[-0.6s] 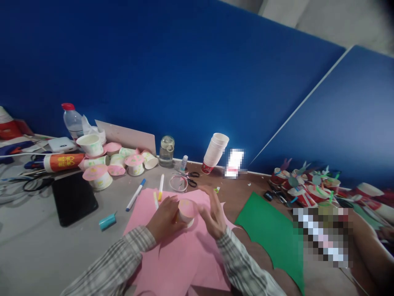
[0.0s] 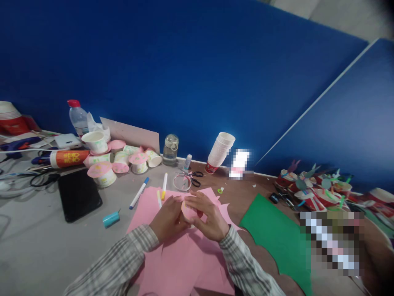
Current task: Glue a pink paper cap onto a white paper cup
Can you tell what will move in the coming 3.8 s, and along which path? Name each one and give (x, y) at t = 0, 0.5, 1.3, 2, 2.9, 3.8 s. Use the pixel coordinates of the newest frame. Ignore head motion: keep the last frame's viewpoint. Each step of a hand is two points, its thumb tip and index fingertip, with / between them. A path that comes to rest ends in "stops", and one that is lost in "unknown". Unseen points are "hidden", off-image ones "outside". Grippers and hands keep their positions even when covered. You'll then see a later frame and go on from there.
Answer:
right hand: (189, 216)/(185, 200) (184, 216)/(182, 198) (196, 206)/(190, 193) (200, 211)/(201, 202) (197, 215)/(198, 203) (194, 221)/(197, 204)

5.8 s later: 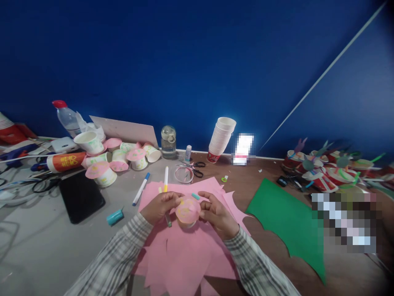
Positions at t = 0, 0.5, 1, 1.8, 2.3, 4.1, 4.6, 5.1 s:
pink paper cap: (188, 210) (192, 201) (192, 201) (193, 202) (193, 204) (191, 206) stops
white paper cup: (187, 219) (191, 210) (191, 212) (192, 212) (193, 213) hidden (191, 215) (192, 216)
left hand: (182, 200)/(176, 206) (186, 197)/(181, 203) (187, 196)/(189, 198) (186, 196)/(186, 202) (186, 200)/(184, 203) stops
right hand: (199, 214)/(199, 195) (200, 205)/(206, 194) (200, 207)/(205, 193) (207, 194)/(202, 192) (195, 189)/(200, 195) unknown

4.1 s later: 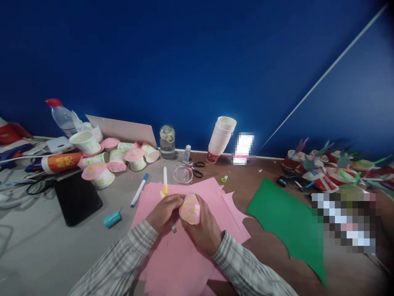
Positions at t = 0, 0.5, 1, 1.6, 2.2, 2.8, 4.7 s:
pink paper cap: (190, 209) (191, 211) (191, 210) (192, 212) (193, 205) (197, 208) (199, 206)
white paper cup: hidden (190, 218) (191, 218) (192, 220) (193, 214) (197, 216) (198, 214)

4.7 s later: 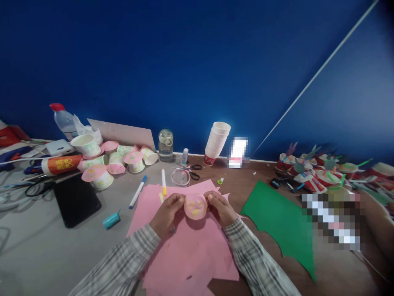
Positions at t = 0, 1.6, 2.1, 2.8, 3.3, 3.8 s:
pink paper cap: (195, 206) (187, 201) (189, 204) stops
white paper cup: (195, 214) hidden (187, 212) stops
right hand: (209, 197)/(205, 200) (196, 205)/(196, 212) (194, 207)/(197, 213) (197, 206)/(196, 213) (199, 210)/(201, 189) (191, 220)/(198, 189)

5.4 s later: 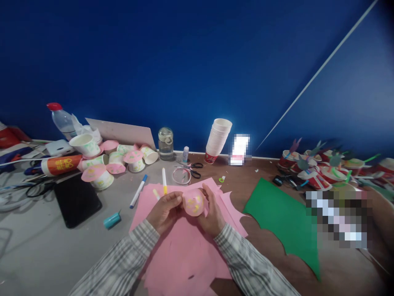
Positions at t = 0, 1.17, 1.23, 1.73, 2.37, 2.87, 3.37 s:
pink paper cap: (193, 202) (194, 199) (193, 199) (194, 199) (193, 198) (191, 198) (174, 185)
white paper cup: (193, 210) (189, 209) (188, 209) (188, 208) (187, 206) (187, 205) (176, 196)
left hand: (183, 199)/(183, 199) (195, 214)/(193, 202) (195, 214)/(193, 203) (191, 217)/(192, 207) (193, 213)/(187, 194) (191, 212)/(185, 193) (184, 201)/(172, 184)
right hand: (195, 209)/(203, 186) (195, 194)/(191, 187) (194, 195)/(191, 188) (190, 200)/(189, 191) (191, 197)/(192, 186) (191, 199)/(192, 186) (186, 205)/(187, 190)

